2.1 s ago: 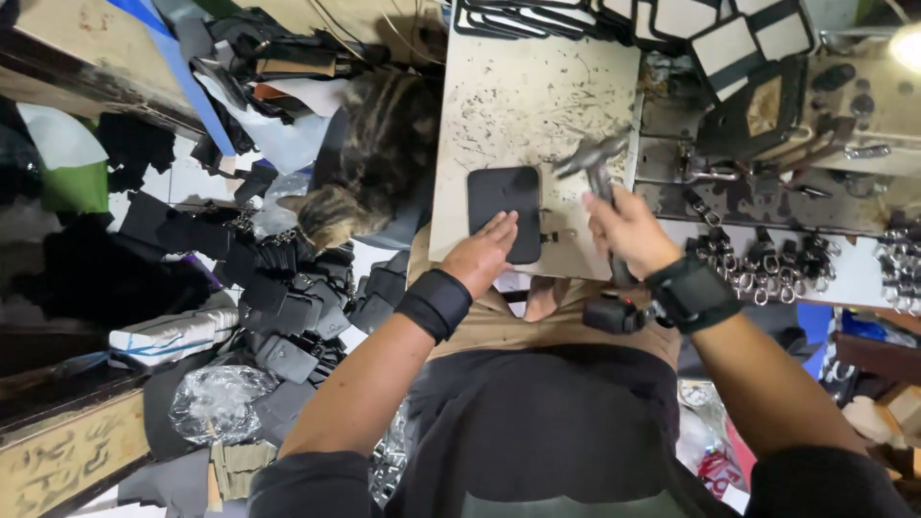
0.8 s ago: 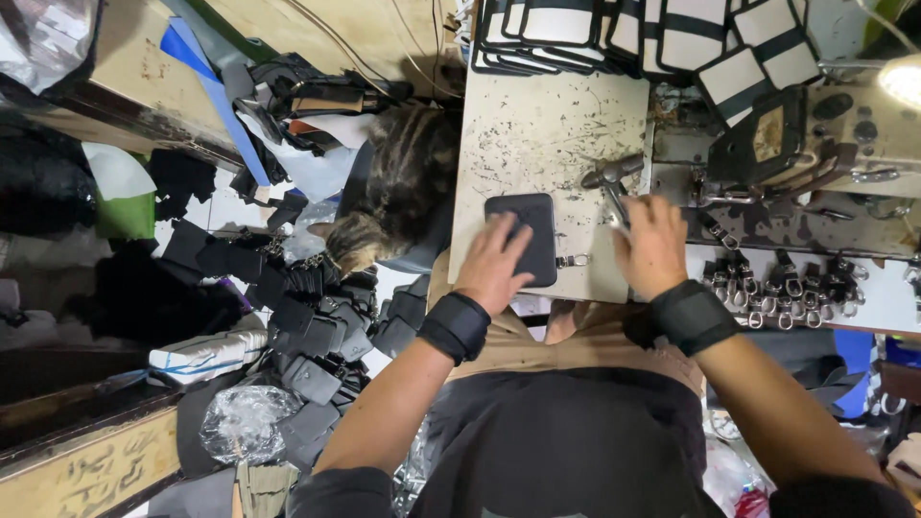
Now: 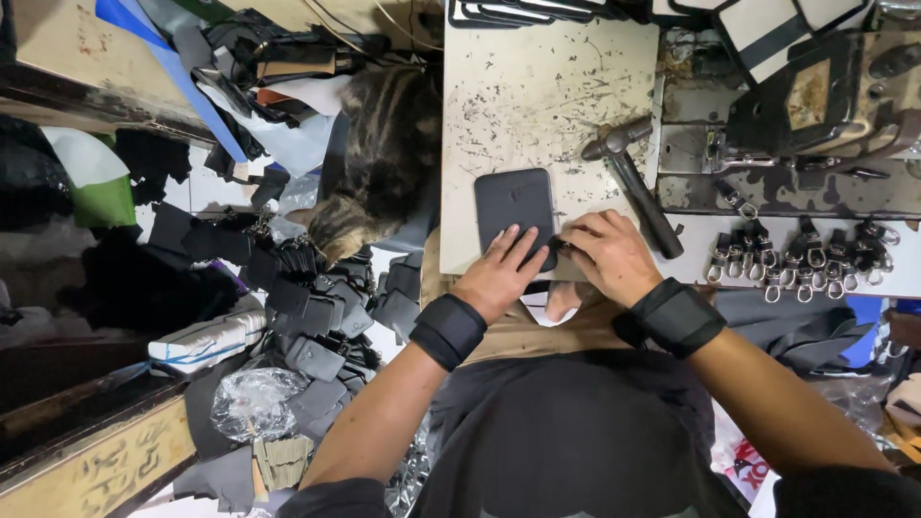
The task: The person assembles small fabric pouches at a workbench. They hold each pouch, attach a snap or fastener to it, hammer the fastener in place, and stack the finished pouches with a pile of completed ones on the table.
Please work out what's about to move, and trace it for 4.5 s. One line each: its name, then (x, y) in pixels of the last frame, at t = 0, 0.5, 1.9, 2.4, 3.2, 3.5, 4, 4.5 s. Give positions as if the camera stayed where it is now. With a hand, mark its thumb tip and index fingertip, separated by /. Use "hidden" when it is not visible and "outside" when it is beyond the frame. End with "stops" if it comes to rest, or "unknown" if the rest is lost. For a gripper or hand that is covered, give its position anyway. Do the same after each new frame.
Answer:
dark metal hammer: (629, 178) (629, 178) (569, 256) (612, 196) (627, 173) stops
black pouch with clasp: (515, 220) (515, 220) (513, 210) (521, 207) (479, 210) (347, 303) hidden hidden
left hand: (529, 270)/(550, 248) (533, 271)/(551, 247) (522, 257)/(524, 233) (518, 216)/(506, 194) (449, 218)/(433, 213) (315, 319)/(306, 320) (342, 322)/(321, 306) (501, 114)/(490, 80)
right hand: (569, 255)/(562, 238) (571, 258)/(562, 241) (579, 276)/(594, 265) (618, 221)/(631, 209) (638, 215)/(645, 184) (626, 218)/(634, 184) (615, 227)/(615, 200) (632, 242)/(636, 221)

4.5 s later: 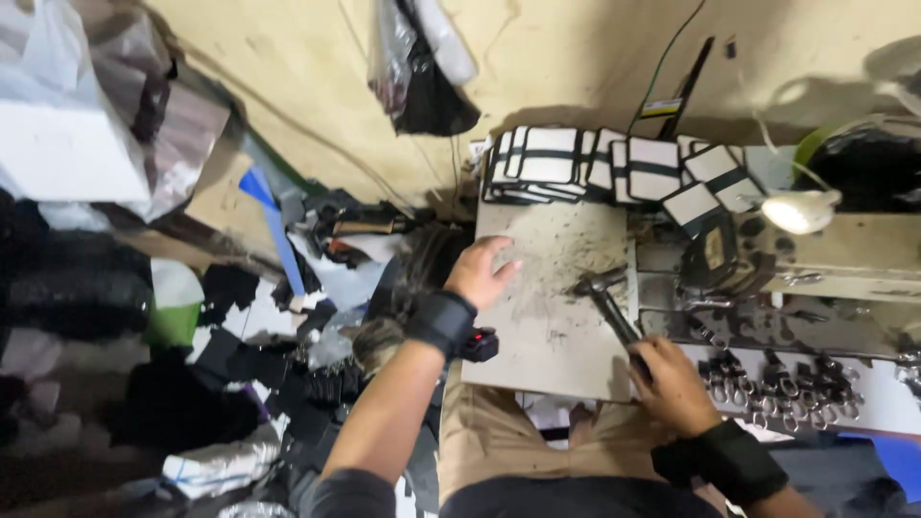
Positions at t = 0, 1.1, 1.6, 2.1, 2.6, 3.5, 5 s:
white pouch with black trim and band: (550, 154) (549, 160) (539, 261) (533, 329) (539, 341) (539, 356) (537, 394)
metal clasp with black tab: hidden hidden hidden hidden hidden (611, 358) (577, 367)
left hand: (517, 262)/(510, 240) (539, 180)/(514, 179) (497, 261)/(494, 248) (497, 305)/(499, 294) (504, 322)/(506, 305) (523, 334)/(528, 321) (541, 361)/(551, 352)
right hand: (628, 369)/(629, 351) (643, 385)/(643, 369) (721, 372)/(726, 362) (839, 383)/(848, 369) (814, 375)/(829, 369) (606, 369)/(601, 345) (572, 372)/(564, 368)

